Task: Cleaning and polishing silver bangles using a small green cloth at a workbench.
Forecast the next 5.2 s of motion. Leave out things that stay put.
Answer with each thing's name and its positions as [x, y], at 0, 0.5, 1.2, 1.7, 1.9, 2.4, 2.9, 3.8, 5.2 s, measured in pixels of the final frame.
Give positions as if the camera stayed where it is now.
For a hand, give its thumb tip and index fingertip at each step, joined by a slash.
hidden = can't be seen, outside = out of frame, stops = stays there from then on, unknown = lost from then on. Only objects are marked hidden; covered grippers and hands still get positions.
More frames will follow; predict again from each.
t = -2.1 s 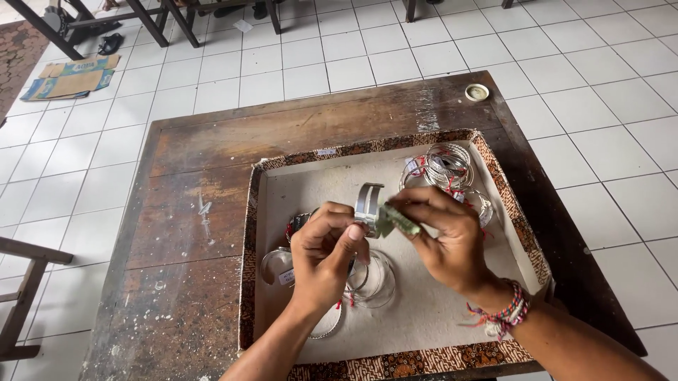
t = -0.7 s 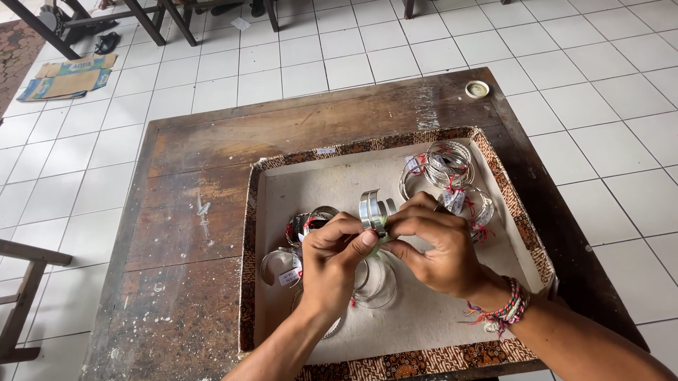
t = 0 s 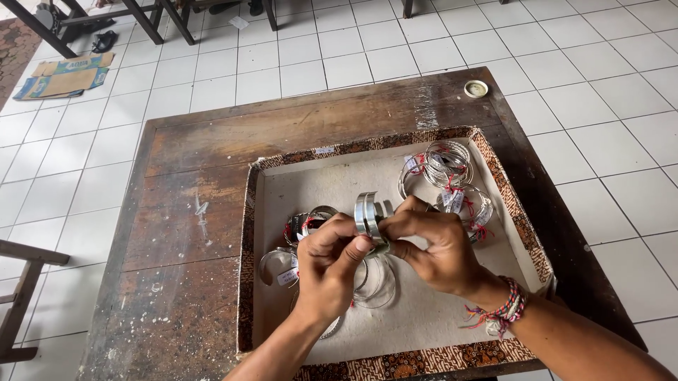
small green polishing cloth: [381, 244] [383, 216] [386, 221] [396, 209] [420, 198] [479, 168] [463, 168] [391, 199] [378, 230]
wide slotted silver cuff bangle: [369, 217] [366, 229] [374, 235] [384, 231] [414, 220] [457, 206] [457, 206] hidden hidden
engraved open silver bangle: hidden hidden hidden hidden hidden hidden hidden [350, 222] [383, 249]
left hand: [369, 239]/[375, 238] [346, 227]/[348, 243] [376, 241]/[366, 264] [361, 224]/[374, 239] [367, 223]/[379, 223] [335, 211]/[337, 207] [310, 218]/[305, 214] [350, 237]/[343, 237] [391, 257]/[378, 276]
right hand: [382, 244]/[378, 236] [400, 209]/[384, 209] [391, 246]/[383, 236] [393, 220]/[391, 202] [426, 200]/[419, 193] [480, 175]/[472, 164] [466, 164]/[462, 151] [403, 200]/[402, 192] [391, 227]/[390, 218]

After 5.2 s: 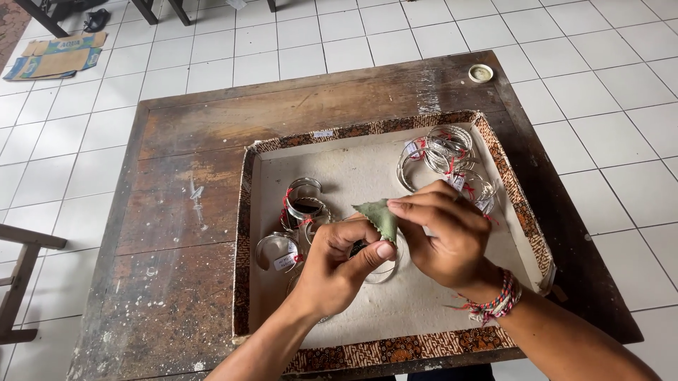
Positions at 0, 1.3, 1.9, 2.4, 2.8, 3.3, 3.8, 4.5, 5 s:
small green polishing cloth: [379, 217] [395, 186] [395, 198] [384, 205] [370, 199] [383, 198] [385, 190] [373, 196] [385, 202]
engraved open silver bangle: [383, 237] [415, 195] [399, 232] [384, 221] [389, 223] [390, 220] [373, 206] [371, 205] [392, 214]
left hand: [392, 245]/[378, 264] [390, 229]/[387, 211] [398, 249]/[395, 260] [384, 227]/[391, 251] [391, 233]/[391, 259] [387, 228]/[394, 249] [363, 214]/[376, 234] [370, 221]/[378, 239] [391, 229]/[395, 248]
right hand: [392, 214]/[392, 205] [411, 186]/[413, 189] [409, 192]/[413, 190] [397, 200]/[395, 194] [381, 207]/[384, 215] [399, 191]/[388, 189] [386, 183]/[383, 191] [389, 199]/[383, 201] [394, 199]/[397, 195]

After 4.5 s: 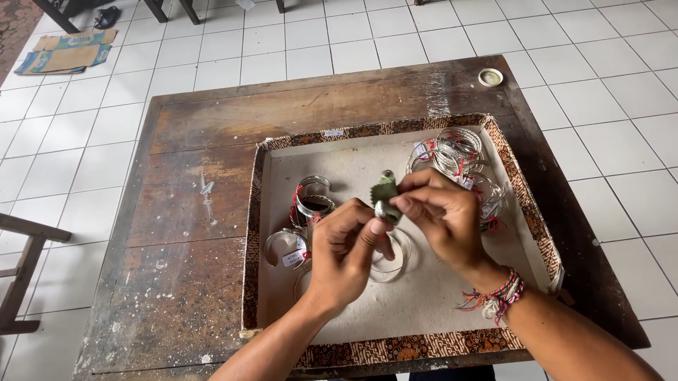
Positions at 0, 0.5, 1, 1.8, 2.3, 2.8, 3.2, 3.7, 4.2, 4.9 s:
small green polishing cloth: [383, 196] [394, 202] [397, 193] [397, 197] [391, 192] [398, 190] [393, 211] [382, 210] [397, 206] [411, 214]
engraved open silver bangle: [383, 203] [403, 213] [399, 215] [393, 213] [396, 210] [393, 209] [385, 205] [380, 221] [382, 198] [391, 209]
left hand: [383, 220]/[389, 237] [402, 228]/[405, 247] [398, 226]/[403, 241] [388, 225]/[400, 248] [392, 221]/[399, 240] [390, 221]/[399, 240] [383, 213]/[387, 235] [382, 217]/[384, 228] [381, 215]/[388, 213] [383, 221]/[391, 216]
right hand: [400, 199]/[393, 201] [403, 199]/[407, 196] [409, 193]/[406, 189] [406, 198]/[401, 193] [404, 194]/[401, 189] [415, 187]/[412, 183] [407, 214]/[391, 205] [407, 209]/[380, 206] [403, 206]/[397, 200] [411, 204]/[405, 206]

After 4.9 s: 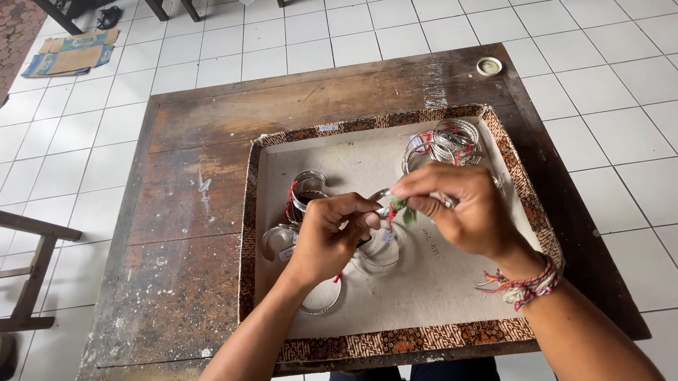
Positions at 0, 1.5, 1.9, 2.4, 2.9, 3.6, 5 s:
small green polishing cloth: [404, 208] [402, 215] [384, 229] [400, 198] [386, 218] [396, 250] [397, 203]
engraved open silver bangle: [385, 204] [381, 208] [371, 206] [382, 207] [381, 218] [399, 222] [406, 215]
left hand: [377, 216]/[385, 211] [375, 219]/[384, 225] [378, 217]/[383, 224] [371, 216]/[378, 223] [388, 227]/[394, 219] [382, 243]/[388, 252] [404, 233]/[398, 245]
right hand: [404, 199]/[397, 200] [403, 215]/[402, 213] [387, 227]/[385, 228] [403, 200]/[399, 199] [396, 211]/[387, 214] [386, 218]/[393, 183] [401, 186]/[400, 188]

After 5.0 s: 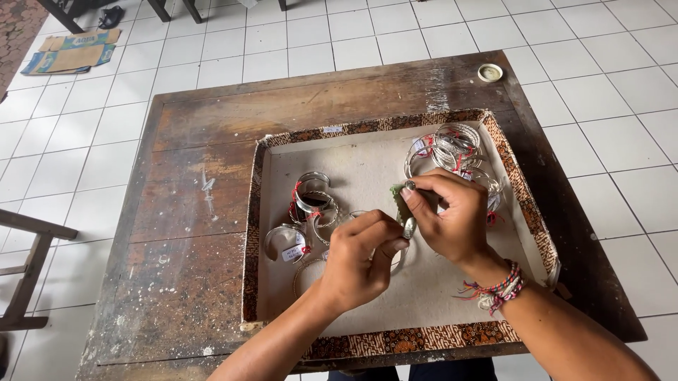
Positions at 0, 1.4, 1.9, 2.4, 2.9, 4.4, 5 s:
small green polishing cloth: [400, 203] hidden [407, 188] [401, 229] [398, 216] [400, 235] [426, 230]
engraved open silver bangle: [409, 215] [382, 191] [367, 193] [384, 213] [382, 210] [386, 216] [398, 221]
left hand: [408, 233]/[402, 244] [372, 208]/[375, 225] [359, 191]/[362, 212] [401, 230]/[390, 230] [386, 214]/[389, 207] [395, 231]/[391, 237] [390, 230]/[392, 241]
right hand: [404, 186]/[403, 189] [392, 209]/[375, 224] [427, 180]/[427, 177] [404, 209]/[405, 201] [412, 203]/[415, 197] [398, 227]/[399, 219] [424, 216]/[425, 212]

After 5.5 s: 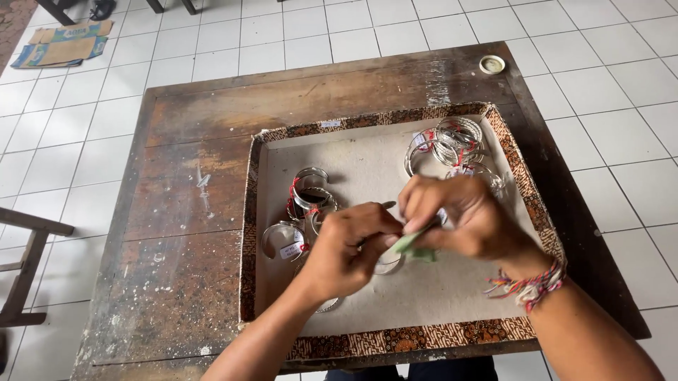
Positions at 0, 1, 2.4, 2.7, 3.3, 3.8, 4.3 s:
small green polishing cloth: [414, 243] [430, 214] [411, 215] [375, 227] [377, 235] [387, 215] [410, 213]
engraved open silver bangle: [392, 215] [399, 216] [371, 181] [377, 181] [371, 193] [359, 182] [392, 218]
left hand: [401, 235]/[401, 245] [380, 230]/[389, 236] [367, 196]/[377, 196] [367, 195]/[390, 185] [366, 201]/[382, 177] [370, 196]/[390, 194] [396, 226]/[393, 231]
right hand: [406, 246]/[413, 235] [435, 205]/[440, 200] [410, 206]/[418, 189] [376, 215]/[379, 208] [383, 214]/[380, 219] [397, 195]/[387, 193] [405, 203]/[402, 196]

